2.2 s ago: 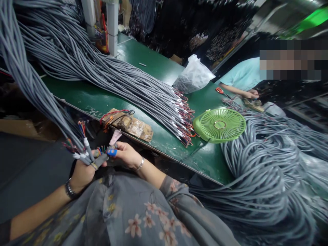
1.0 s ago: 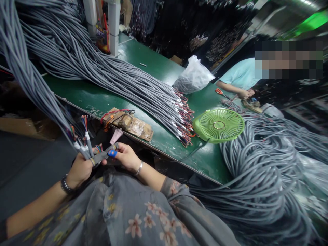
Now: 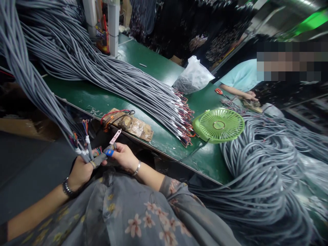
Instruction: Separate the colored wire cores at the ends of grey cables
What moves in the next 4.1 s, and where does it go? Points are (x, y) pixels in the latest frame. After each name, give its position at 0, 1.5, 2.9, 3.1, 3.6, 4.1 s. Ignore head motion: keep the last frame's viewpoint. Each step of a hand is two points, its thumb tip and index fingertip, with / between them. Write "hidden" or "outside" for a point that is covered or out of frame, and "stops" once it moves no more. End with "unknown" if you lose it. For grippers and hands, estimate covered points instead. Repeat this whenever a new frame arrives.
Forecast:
bundle of grey cables with colored wire ends: (57, 113) (58, 113) (58, 114) (58, 114) (59, 117) (54, 120)
left hand: (107, 156)/(103, 161) (113, 150)/(106, 157) (111, 150)/(105, 156) (111, 150)/(105, 157) (102, 153)/(94, 159) (106, 154)/(99, 161)
right hand: (98, 153)/(107, 151) (118, 125)/(111, 137) (119, 124)/(110, 134) (122, 124)/(111, 135) (127, 133)/(110, 144) (125, 156)/(120, 150)

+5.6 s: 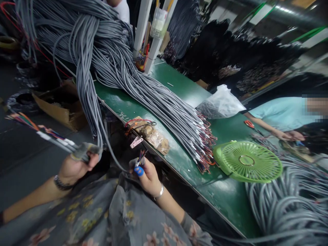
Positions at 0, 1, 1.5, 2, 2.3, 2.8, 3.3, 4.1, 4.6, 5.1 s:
bundle of grey cables with colored wire ends: (92, 115) (99, 112) (98, 111) (97, 108) (96, 106) (98, 109) stops
left hand: (93, 145)/(98, 156) (128, 156)/(120, 160) (126, 161)/(119, 162) (125, 154)/(118, 158) (125, 155)/(118, 160) (128, 158)/(119, 165) (129, 157)/(120, 162) (127, 155)/(119, 160) (127, 160)/(118, 168) (128, 156)/(119, 163)
right hand: (136, 167)/(130, 169) (119, 156)/(123, 160) (116, 153)/(126, 155) (120, 152)/(127, 156) (120, 152)/(126, 154) (119, 149)/(126, 154) unknown

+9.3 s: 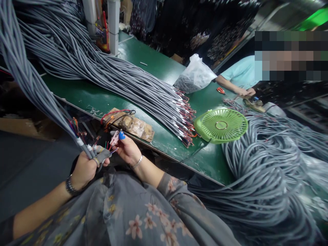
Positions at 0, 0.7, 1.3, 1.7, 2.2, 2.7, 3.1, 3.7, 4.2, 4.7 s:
left hand: (111, 153)/(105, 157) (109, 157)/(104, 165) (107, 155)/(102, 163) (111, 154)/(106, 161) (111, 156)/(106, 164) (112, 152)/(107, 159) (109, 155)/(104, 162) (110, 154)/(104, 162) (113, 152)/(106, 159) (113, 150)/(106, 156)
right hand: (115, 128)/(114, 137) (101, 155)/(109, 153) (100, 151)/(110, 151) (118, 129)/(114, 141) (115, 127)/(113, 138) (116, 126)/(113, 138) (114, 139)/(112, 147) (108, 152)/(112, 153) (118, 128)/(111, 140) (117, 125)/(111, 135)

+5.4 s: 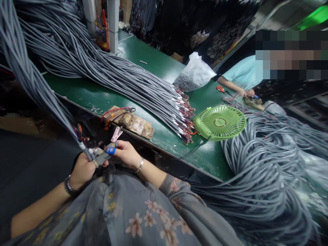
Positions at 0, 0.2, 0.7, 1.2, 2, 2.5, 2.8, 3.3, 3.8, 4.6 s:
left hand: (109, 156)/(106, 164) (108, 154)/(106, 160) (110, 148)/(107, 154) (111, 151)/(106, 157) (112, 157)/(106, 161) (111, 156)/(105, 160) (109, 152)/(104, 157) (110, 153)/(105, 159) (116, 148)/(110, 154) (114, 152)/(109, 157)
right hand: (100, 151)/(107, 151) (102, 150)/(109, 150) (118, 122)/(111, 134) (114, 130)/(111, 143) (104, 153)/(112, 151) (103, 148)/(110, 150) (103, 148)/(113, 149) (104, 147)/(112, 150) (119, 127)/(110, 139) (119, 121)/(110, 134)

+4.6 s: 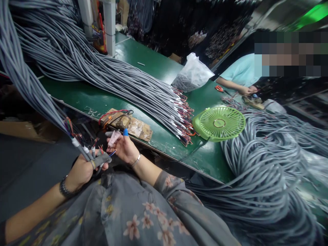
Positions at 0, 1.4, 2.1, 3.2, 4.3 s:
left hand: (111, 156)/(107, 161) (110, 152)/(105, 158) (110, 161)/(105, 166) (111, 157)/(104, 161) (105, 154)/(100, 156)
right hand: (117, 124)/(108, 137) (115, 129)/(111, 138) (102, 158)/(108, 155) unknown

